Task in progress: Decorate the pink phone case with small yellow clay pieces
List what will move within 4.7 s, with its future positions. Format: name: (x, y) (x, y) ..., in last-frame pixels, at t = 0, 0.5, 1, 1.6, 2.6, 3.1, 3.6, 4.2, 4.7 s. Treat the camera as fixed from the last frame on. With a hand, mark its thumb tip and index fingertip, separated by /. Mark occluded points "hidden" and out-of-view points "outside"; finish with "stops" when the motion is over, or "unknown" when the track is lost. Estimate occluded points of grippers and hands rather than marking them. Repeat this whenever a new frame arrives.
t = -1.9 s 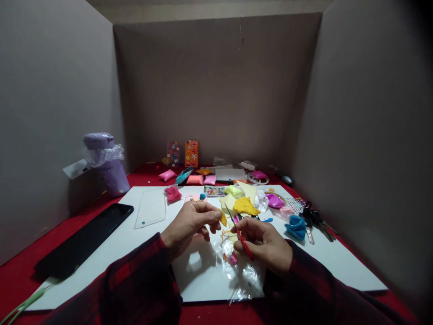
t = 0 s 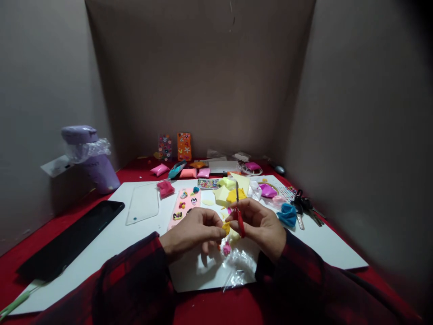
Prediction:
small red-handled scissors: (239, 216) (241, 214) (244, 210) (240, 215) (238, 218) (240, 216) (239, 217) (233, 229) (228, 232)
small yellow clay leaf: (226, 227) (227, 227) (229, 221) (228, 230) (227, 229) (227, 224) (226, 222) (213, 206) (212, 203)
left hand: (229, 232)/(224, 235) (227, 216)/(223, 228) (233, 227)/(228, 233) (228, 234)/(222, 236) (225, 228)/(222, 232) (230, 229)/(226, 233) (229, 227)/(226, 232) (216, 204)/(210, 214) (213, 200)/(208, 210)
right hand: (230, 223)/(233, 210) (231, 220)/(234, 209) (233, 215)/(236, 205) (231, 222)/(233, 210) (230, 228)/(232, 214) (231, 223)/(233, 211) (230, 225)/(232, 212) (222, 238)/(227, 223) (219, 248)/(224, 232)

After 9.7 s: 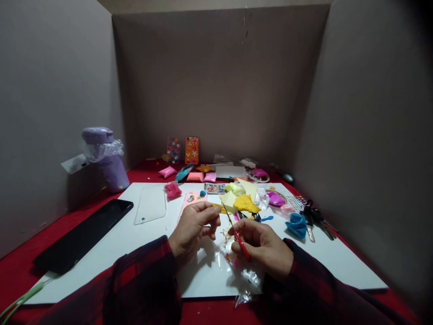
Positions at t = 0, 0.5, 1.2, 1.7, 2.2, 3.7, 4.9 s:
small red-handled scissors: (237, 236) (240, 236) (238, 237) (238, 237) (239, 237) (239, 237) (247, 219)
small yellow clay leaf: (221, 209) (220, 209) (221, 210) (221, 211) (222, 212) (223, 217) (232, 223)
left hand: (222, 207)/(221, 213) (221, 207)/(217, 213) (223, 208)/(219, 214) (223, 210)/(218, 216) (224, 210)/(219, 215) (224, 214)/(219, 219) (235, 223)/(229, 229)
right hand: (229, 246)/(233, 237) (229, 248)/(233, 237) (229, 249)/(233, 239) (229, 251)/(234, 239) (230, 250)/(235, 239) (231, 253)/(235, 241) (236, 225)/(238, 216)

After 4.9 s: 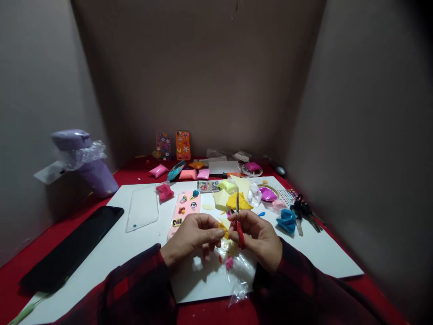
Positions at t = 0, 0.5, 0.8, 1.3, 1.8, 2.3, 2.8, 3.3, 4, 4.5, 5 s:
small yellow clay leaf: (224, 230) (225, 229) (224, 228) (224, 225) (219, 227) (188, 229) stops
left hand: (226, 231)/(222, 235) (225, 226)/(223, 232) (222, 222)/(218, 231) (221, 218)/(220, 230) (218, 218)/(215, 225) (188, 223)/(189, 228) (185, 225)/(188, 230) (178, 219)/(185, 219) (182, 225)/(188, 225) (181, 223)/(183, 228) (176, 224)/(180, 230)
right hand: (228, 233)/(230, 221) (228, 232)/(230, 221) (229, 228)/(231, 219) (227, 230)/(231, 220) (229, 226)/(232, 218) stops

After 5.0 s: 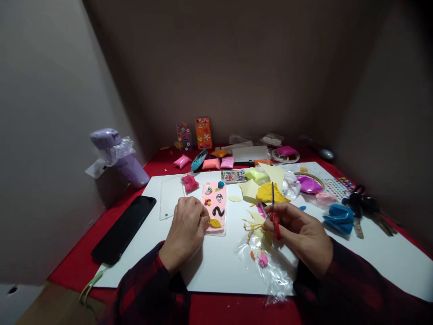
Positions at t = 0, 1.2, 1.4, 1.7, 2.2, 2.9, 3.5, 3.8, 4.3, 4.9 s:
left hand: (204, 215)/(208, 222) (205, 217)/(208, 223) (206, 217)/(209, 222) (207, 219)/(212, 219) (213, 241)/(223, 231) (217, 246)/(225, 232) (205, 235)/(213, 225) (209, 238)/(218, 231) (207, 230)/(215, 224) (213, 225)/(217, 227)

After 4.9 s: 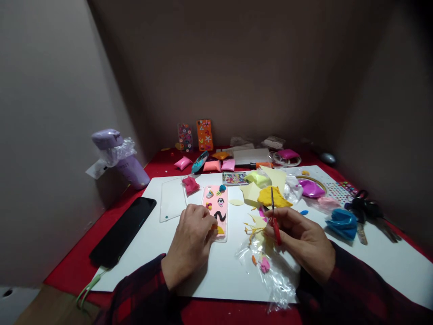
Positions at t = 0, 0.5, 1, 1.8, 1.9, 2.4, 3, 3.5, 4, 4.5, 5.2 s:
small red-handled scissors: (275, 222) (275, 222) (275, 222) (275, 223) (275, 223) (275, 223) (272, 227) (284, 225) (286, 222) (283, 227) (282, 227)
small yellow clay leaf: (220, 230) (221, 232) (221, 232) (221, 233) (221, 235) (220, 233) (225, 225) (266, 230) stops
left hand: (213, 228)/(218, 230) (213, 228)/(218, 230) (214, 230)/(218, 232) (217, 233)/(215, 236) (217, 234)/(218, 233) (219, 234)/(219, 236) (221, 221)/(224, 218) (259, 224)/(266, 215) (261, 221)/(259, 215) (263, 226)/(259, 236) (261, 223)/(259, 234)
right hand: (265, 226)/(266, 216) (265, 227)/(267, 216) (264, 227)/(267, 217) (265, 228)/(268, 217) (265, 228)/(267, 217) (265, 228)/(267, 217) (268, 234)/(266, 221) (274, 229)/(271, 216) (275, 227)/(276, 214) (271, 230)/(272, 218) (270, 230)/(271, 219)

